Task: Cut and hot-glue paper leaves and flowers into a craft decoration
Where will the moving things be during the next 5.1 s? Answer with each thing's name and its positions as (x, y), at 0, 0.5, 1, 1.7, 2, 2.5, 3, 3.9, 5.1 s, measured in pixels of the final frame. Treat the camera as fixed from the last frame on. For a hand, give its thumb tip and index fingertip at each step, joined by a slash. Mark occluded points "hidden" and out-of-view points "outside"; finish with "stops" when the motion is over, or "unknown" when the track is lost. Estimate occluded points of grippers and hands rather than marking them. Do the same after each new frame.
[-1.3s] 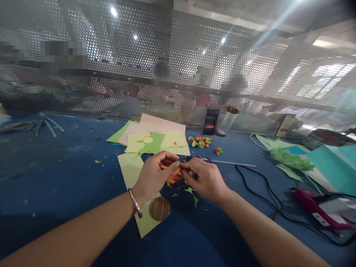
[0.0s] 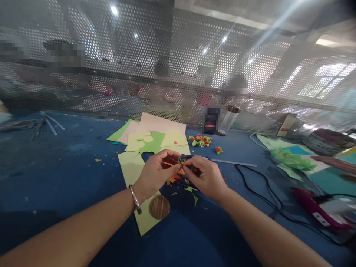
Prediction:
green and orange paper leaf: (180, 162) (180, 162) (180, 163) (182, 164) (182, 165) (181, 164) (178, 164) (178, 164) (168, 152)
left hand: (183, 165)/(181, 158) (182, 164)/(180, 158) (181, 164)/(180, 159) (183, 169)/(181, 159) (183, 170)/(182, 158) (183, 169)/(182, 159) (176, 164)/(178, 159) (175, 165)/(177, 153) (165, 152)/(162, 149)
right hand: (185, 168)/(184, 171) (184, 168)/(182, 171) (184, 167)/(182, 169) (187, 165)/(185, 169) (186, 165)/(185, 169) (185, 167)/(185, 170) (184, 170)/(182, 170) (186, 169)/(183, 168) (205, 171)/(214, 170)

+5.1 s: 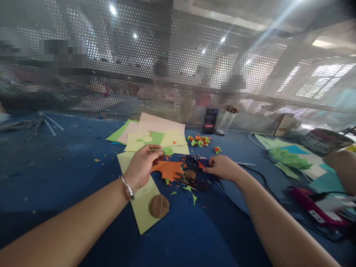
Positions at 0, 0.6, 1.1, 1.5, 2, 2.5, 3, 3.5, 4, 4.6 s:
green and orange paper leaf: (167, 151) (162, 147) (171, 156) (172, 156) (169, 156) (170, 157) (170, 158) (171, 158) (171, 155) (175, 156)
blue hot glue gun: (198, 160) (219, 141) (228, 131) (221, 136) (199, 153) (198, 154) (198, 154) (200, 152) (201, 152) (197, 161)
left hand: (164, 152)/(161, 149) (161, 148)/(155, 147) (169, 156)/(165, 155) (169, 155)/(167, 155) (166, 153)/(166, 155) (167, 154)/(167, 156) (166, 154)/(167, 155) (168, 155)/(168, 157) (167, 153)/(167, 154) (171, 155)/(171, 155)
right hand: (204, 171)/(212, 169) (219, 139)/(217, 146) (230, 138)/(226, 139) (216, 147)/(216, 149) (195, 163)/(194, 164) (196, 163)/(193, 164) (196, 163)/(205, 170) (197, 162)/(202, 167) (196, 157)/(202, 167) (195, 157)/(202, 163)

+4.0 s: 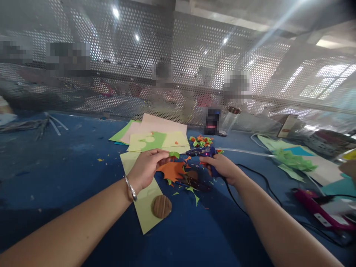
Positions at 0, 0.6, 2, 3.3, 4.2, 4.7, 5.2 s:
green and orange paper leaf: (174, 155) (178, 156) (183, 162) (175, 197) stops
blue hot glue gun: (203, 153) (199, 162) hidden (191, 165) stops
long yellow paper strip: (144, 194) (144, 194) (144, 194) (144, 194) (143, 188) (117, 144) (135, 184)
dark-handled snips: (197, 185) (197, 185) hidden (192, 182) (189, 178) (192, 168) (193, 159)
left hand: (170, 153)/(169, 154) (174, 155)/(174, 155) (184, 165)/(181, 169) (148, 157)/(143, 152) (133, 159)/(128, 156) (116, 113)/(110, 110) unknown
right hand: (199, 158)/(205, 167) (197, 157)/(204, 163) (186, 167)/(187, 170) (194, 184)/(197, 184) (194, 185)/(200, 185) (190, 175)/(195, 177) (189, 164)/(191, 160)

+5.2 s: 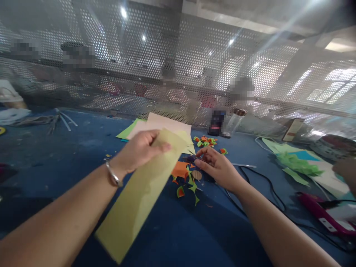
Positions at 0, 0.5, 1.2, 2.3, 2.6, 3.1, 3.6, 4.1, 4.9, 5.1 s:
long yellow paper strip: (148, 174) (154, 201) (156, 200) (156, 201) (155, 201) (155, 202) (158, 204) (159, 205) stops
right hand: (195, 161)/(196, 159) (197, 159)/(199, 162) (196, 162)/(200, 166) (196, 162)/(199, 166) (196, 162)/(199, 167) (196, 162)/(200, 168) (196, 162)/(200, 169) (195, 164)/(199, 171) stops

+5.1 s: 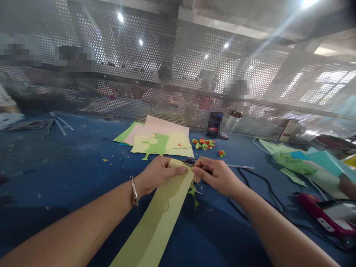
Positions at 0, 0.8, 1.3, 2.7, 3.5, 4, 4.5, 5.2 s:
long yellow paper strip: (159, 214) (159, 215) (161, 215) (161, 217) (162, 218) stops
left hand: (189, 171)/(188, 176) (190, 173)/(190, 176) (186, 170)/(187, 174) (187, 173)/(190, 177) (189, 175)/(192, 177) (187, 174)/(190, 177) (191, 177)/(190, 183) (191, 178)/(192, 183)

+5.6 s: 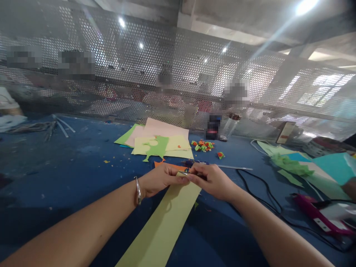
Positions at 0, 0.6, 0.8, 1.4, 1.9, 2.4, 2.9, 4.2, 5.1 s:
long yellow paper strip: (165, 218) (141, 202) (122, 188) (130, 179) stops
dark-handled snips: (194, 174) (198, 167) (199, 175) (200, 186) (198, 192) (207, 208) (204, 207) stops
thin yellow paper sliver: hidden hidden hidden hidden (176, 170) (185, 172) (188, 165) hidden (176, 162)
left hand: (192, 180)/(190, 187) (165, 150)/(165, 155) (142, 144)/(140, 149) (187, 177)/(183, 173) (182, 172)/(179, 173) (184, 181)/(183, 183) (187, 164)/(187, 169) (189, 168)/(186, 171) (187, 165)/(180, 160)
right hand: (188, 177)/(193, 182) (194, 169)/(201, 174) (193, 177)/(202, 179) (195, 192)/(202, 190) (194, 195)/(200, 193) (193, 201)/(205, 198) (194, 174)/(194, 172) (189, 180)/(183, 178) (189, 179)/(185, 180)

